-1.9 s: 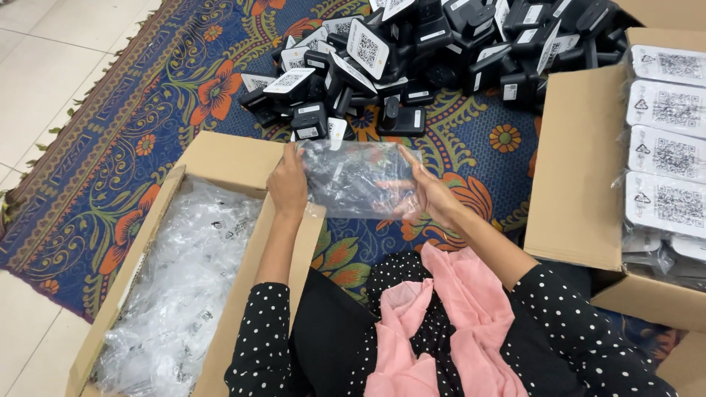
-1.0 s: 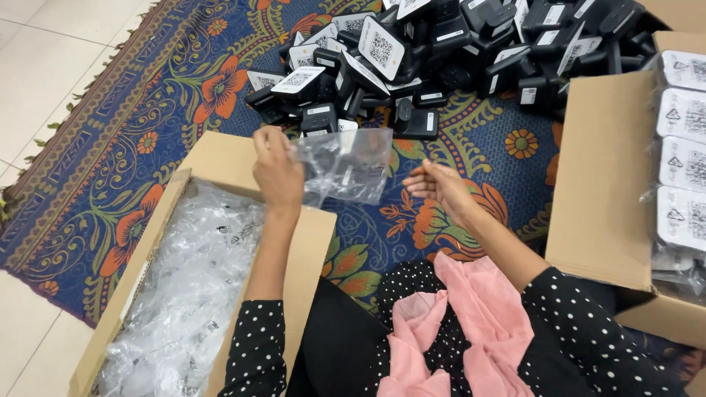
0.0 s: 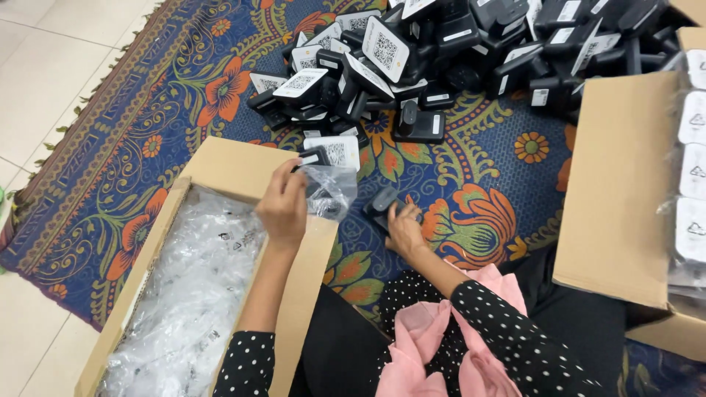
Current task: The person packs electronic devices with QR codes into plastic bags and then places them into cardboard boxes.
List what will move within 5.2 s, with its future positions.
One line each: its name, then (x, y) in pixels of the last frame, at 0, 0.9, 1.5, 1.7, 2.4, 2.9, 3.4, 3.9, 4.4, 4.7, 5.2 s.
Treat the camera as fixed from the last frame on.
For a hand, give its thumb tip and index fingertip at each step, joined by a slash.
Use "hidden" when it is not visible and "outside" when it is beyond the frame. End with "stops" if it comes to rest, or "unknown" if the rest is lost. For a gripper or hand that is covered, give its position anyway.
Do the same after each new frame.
clear plastic bag: (328, 191) (409, 259) (385, 243) (415, 223) (435, 260) (422, 257) (419, 257) (442, 237) outside outside outside
black QR code device: (383, 208) (457, 230) (433, 238) (431, 223) (430, 251) (419, 261) (418, 258) (439, 234) outside outside outside
left hand: (296, 177)/(297, 181) (414, 181)/(425, 173) (438, 223)/(452, 210) (466, 254)/(477, 230) (418, 220)/(422, 209) (417, 213)/(427, 211) (408, 242)/(412, 233) (434, 197)/(426, 213) outside outside outside
right hand: (387, 241)/(397, 200) (483, 239)/(460, 232) (451, 235)/(440, 233) (458, 225)/(445, 218) (424, 218)/(418, 206) (422, 233)/(425, 200) (424, 231)/(423, 217) (461, 209)/(455, 216) outside outside outside

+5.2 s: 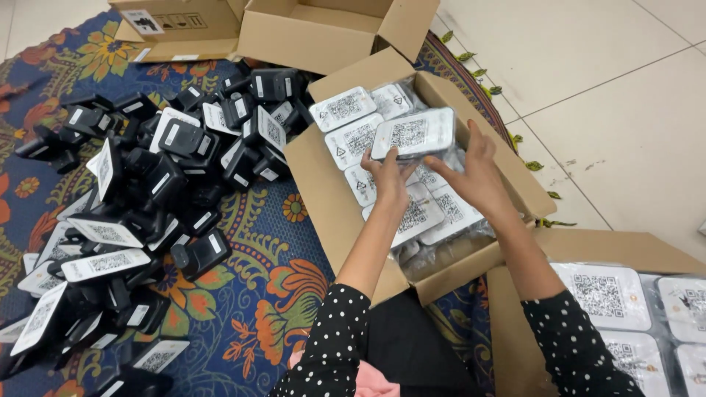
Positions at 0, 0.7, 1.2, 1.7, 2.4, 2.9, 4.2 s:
clear plastic bag: (414, 136) (406, 91) (397, 92) (407, 90) stops
black QR code device: (414, 135) (405, 89) (396, 92) (405, 89) stops
left hand: (396, 147)/(376, 147) (404, 119)/(380, 105) (404, 134)/(375, 109) (243, 211)/(234, 199) outside outside (158, 340)/(158, 331)
right hand: (429, 160)/(475, 118) (413, 101)/(419, 77) (408, 97)/(411, 74) (272, 167)/(268, 149) outside outside (246, 289)/(240, 293)

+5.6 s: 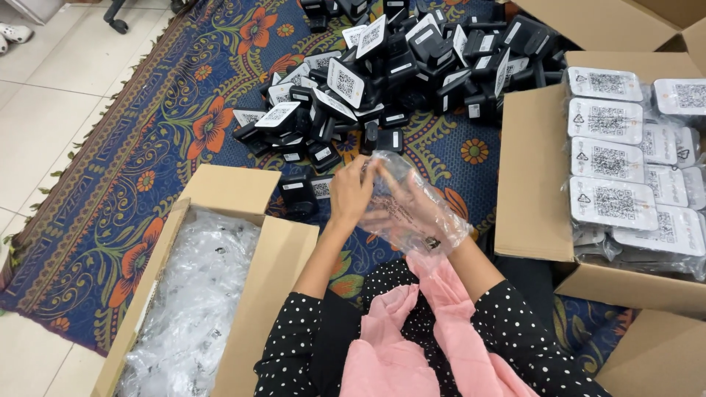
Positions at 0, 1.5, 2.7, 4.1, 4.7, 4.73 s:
clear plastic bag: (414, 207) (377, 198) (317, 171) (373, 184) (388, 204) (387, 203)
black QR code device: (298, 194) (298, 194) (364, 200) (389, 187) (386, 199) (385, 200)
left hand: (376, 164)/(370, 160) (347, 195)/(357, 190) (283, 171)/(287, 153) (409, 214)/(412, 191) (374, 196)/(371, 176) (368, 194)/(363, 176)
right hand: (414, 170)/(376, 167) (424, 172)/(404, 180) (379, 202)/(384, 201) (414, 202)/(406, 199) (389, 191)/(384, 187) (386, 186)/(381, 183)

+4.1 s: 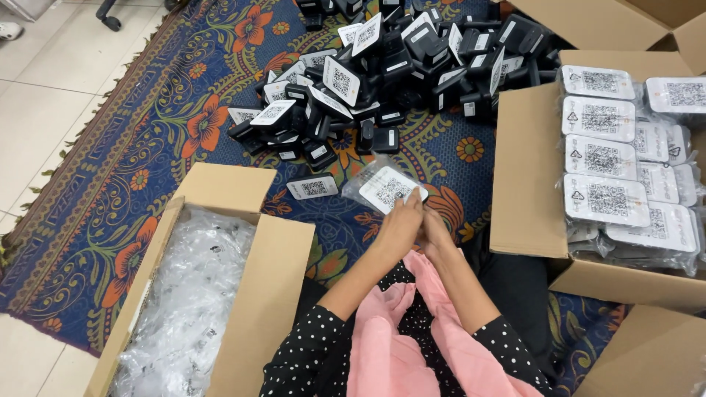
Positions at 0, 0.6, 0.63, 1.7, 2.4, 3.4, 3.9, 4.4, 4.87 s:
clear plastic bag: (375, 185) (390, 206) (389, 206) (364, 231) (365, 224) (636, 158) (674, 146) (673, 147) (688, 134)
black QR code device: (392, 190) (390, 204) (389, 204) (364, 236) (364, 222) (643, 154) (680, 142) (676, 146) (689, 133)
left hand: (412, 217)/(415, 194) (376, 198)/(372, 178) (370, 196)/(365, 178) (345, 202)/(356, 204) (359, 203)/(362, 211) (629, 159)/(621, 159) (652, 153)/(654, 151) (644, 157)/(637, 153) (513, 142)/(527, 130)
right hand: (416, 204)/(408, 201) (391, 193)/(386, 188) (388, 189)/(383, 185) (365, 211)/(359, 205) (381, 208)/(374, 212) (664, 137)/(691, 122) (679, 134)/(699, 116) (672, 133)/(693, 113) (587, 116)/(614, 99)

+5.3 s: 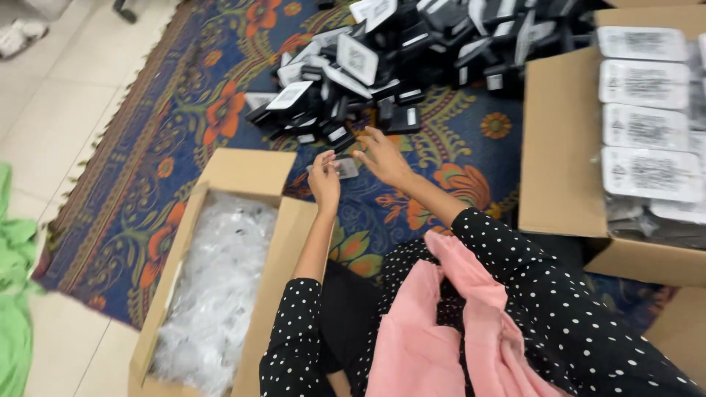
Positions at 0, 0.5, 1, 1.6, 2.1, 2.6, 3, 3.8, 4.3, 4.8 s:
clear plastic bag: hidden hidden hidden (271, 167) (432, 161) (412, 176) (403, 167) (434, 187) (365, 176) (306, 177)
black QR code device: (345, 168) (345, 168) (345, 168) (345, 168) (345, 168) (345, 168) (345, 168) (345, 168) (353, 175) (360, 182)
crumpled clear plastic bag: hidden hidden hidden (261, 142) (323, 147) stops
left hand: (332, 162)/(335, 152) (259, 226)/(255, 216) (257, 225)/(248, 218) (305, 183)/(305, 165) (430, 188)/(429, 174) (393, 164)/(389, 159) (425, 182)/(428, 168) (377, 140)/(371, 144) (306, 151)/(307, 159) (243, 177)/(251, 184)
right hand: (357, 153)/(361, 138) (275, 237)/(278, 229) (275, 243)/(281, 240) (341, 171)/(332, 173) (436, 163)/(438, 163) (428, 170)/(444, 167) (423, 175)/(414, 160) (384, 220)/(378, 165) (404, 209)/(402, 148) (354, 182)/(356, 160)

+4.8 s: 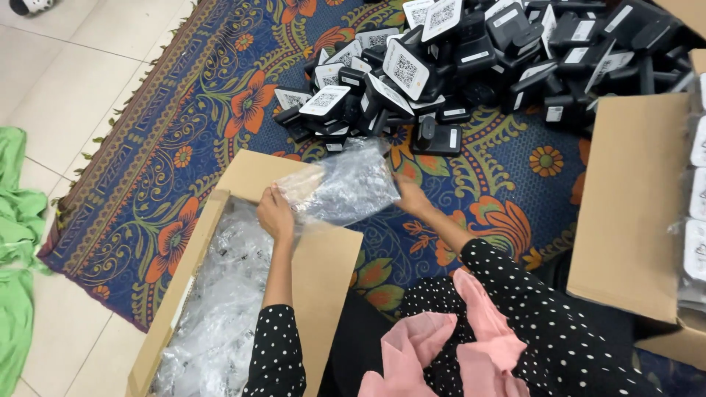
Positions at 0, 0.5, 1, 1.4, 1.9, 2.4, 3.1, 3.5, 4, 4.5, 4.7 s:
clear plastic bag: (340, 190) (371, 201) (437, 213) (417, 215) (416, 216) (420, 215) (446, 214) (463, 214) (449, 210) (449, 216) (429, 226)
black QR code device: (391, 199) (399, 205) (496, 201) (491, 199) (492, 206) (532, 209) (488, 227) (493, 225) (461, 216) (448, 228) (427, 238)
left hand: (274, 185)/(281, 191) (318, 173)/(319, 180) (408, 184)/(391, 169) (476, 208)/(456, 206) (455, 220)/(457, 205) (470, 222)/(459, 200) (449, 192)/(453, 182) (453, 224)/(467, 194) (493, 227)/(512, 198) (427, 204)/(425, 184) (409, 214)/(408, 196)
right hand: (386, 197)/(391, 174) (415, 209)/(415, 202) (499, 224)/(485, 224) (494, 222)/(480, 222) (501, 227)/(492, 223) (541, 233)/(528, 223) (516, 233)/(504, 218) (517, 226)/(508, 221) (498, 213)/(498, 209) (442, 205)/(440, 193) (436, 231)/(432, 222)

